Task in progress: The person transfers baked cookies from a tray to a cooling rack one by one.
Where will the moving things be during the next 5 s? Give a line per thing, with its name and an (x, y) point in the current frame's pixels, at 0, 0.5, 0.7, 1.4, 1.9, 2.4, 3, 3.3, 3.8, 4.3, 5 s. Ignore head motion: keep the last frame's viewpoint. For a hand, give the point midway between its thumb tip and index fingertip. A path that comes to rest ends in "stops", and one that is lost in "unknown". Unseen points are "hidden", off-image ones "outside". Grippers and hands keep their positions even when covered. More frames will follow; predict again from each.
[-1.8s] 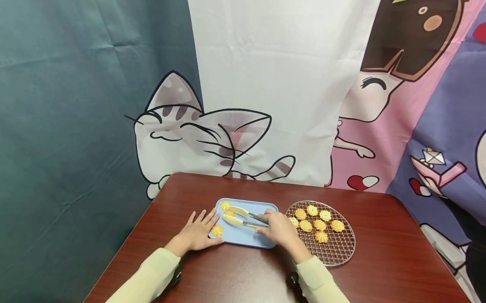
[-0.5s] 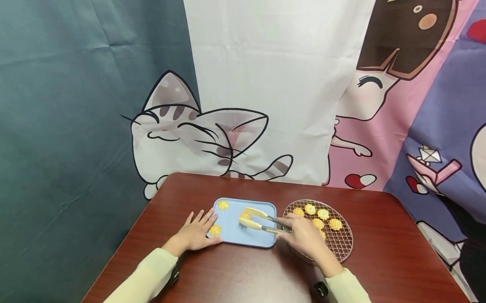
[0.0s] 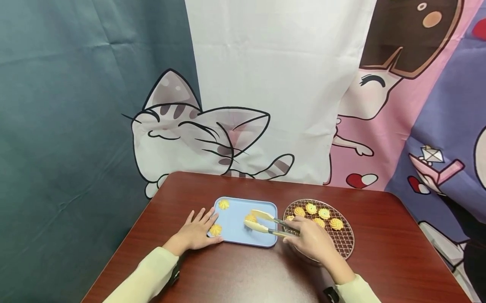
metal tongs with cream tips: (273, 226) (282, 228) (286, 230) (305, 233) (317, 237) (326, 241) (329, 243) (328, 244) (325, 240) (307, 233) (279, 227)
golden swirl cookie: (251, 220) (259, 221) (262, 222) (279, 224) (291, 225) (300, 230) (303, 233) stops
right hand: (283, 232) (293, 236) (298, 237) (316, 242) (329, 247) (339, 251) (342, 256) (342, 256) (339, 252) (320, 240) (290, 232)

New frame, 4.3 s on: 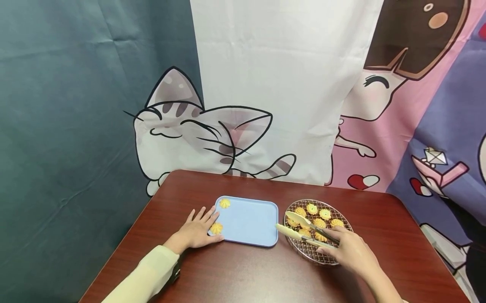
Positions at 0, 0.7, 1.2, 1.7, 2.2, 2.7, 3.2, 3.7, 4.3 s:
metal tongs with cream tips: (308, 233) (280, 227) (264, 220) (254, 215) (249, 212) (244, 210) stops
right hand: (321, 241) (291, 232) (274, 226) (263, 220) (257, 216) (252, 214) stops

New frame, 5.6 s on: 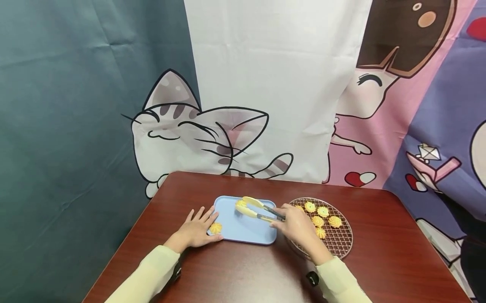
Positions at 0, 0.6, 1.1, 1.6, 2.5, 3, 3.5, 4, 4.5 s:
metal tongs with cream tips: (262, 212) (271, 217) (284, 220) (306, 225) (334, 238) (356, 244) (362, 246) (365, 255) (363, 253)
yellow swirl cookie: (241, 205) (250, 208) (261, 211) (282, 213) (305, 222) (329, 225) (336, 228) (339, 237) (338, 237)
right hand: (271, 218) (281, 223) (294, 227) (316, 234) (347, 250) (370, 260) (376, 262) (380, 273) (379, 271)

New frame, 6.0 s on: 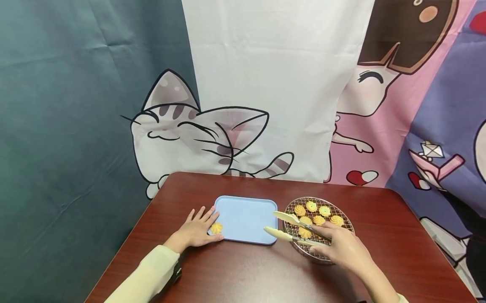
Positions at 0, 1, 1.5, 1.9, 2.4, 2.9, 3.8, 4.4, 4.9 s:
metal tongs with cream tips: (298, 231) (265, 226) (255, 224) (252, 225) (248, 222) (246, 223) (242, 221) stops
right hand: (311, 239) (276, 232) (267, 228) (264, 227) (258, 225) (256, 225) (251, 224) stops

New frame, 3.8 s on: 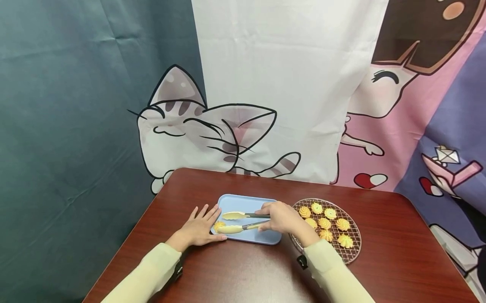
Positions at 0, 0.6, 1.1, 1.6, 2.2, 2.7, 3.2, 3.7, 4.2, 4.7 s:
metal tongs with cream tips: (246, 221) (243, 221) (244, 222) (251, 220) (264, 221) (274, 221) (282, 222) (294, 224) (314, 231) (324, 235)
golden swirl cookie: (219, 226) (219, 226) (220, 224) (226, 222) (239, 220) (245, 220) (253, 219) (264, 220) (280, 224) (292, 225)
right hand: (255, 224) (251, 224) (253, 225) (261, 223) (275, 225) (285, 224) (295, 227) (307, 230) (325, 237) (339, 243)

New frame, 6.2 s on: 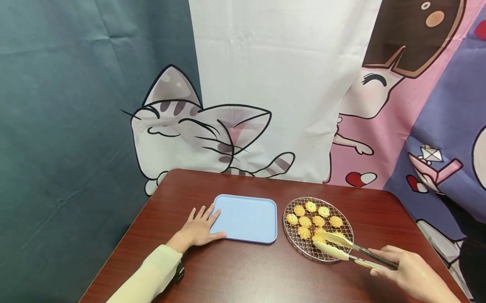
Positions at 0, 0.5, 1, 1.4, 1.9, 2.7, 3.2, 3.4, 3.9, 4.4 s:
metal tongs with cream tips: (354, 252) (353, 254) (354, 256) (358, 253) (366, 240) (380, 228) stops
right hand: (369, 267) (369, 268) (370, 269) (376, 264) (383, 252) (393, 239) stops

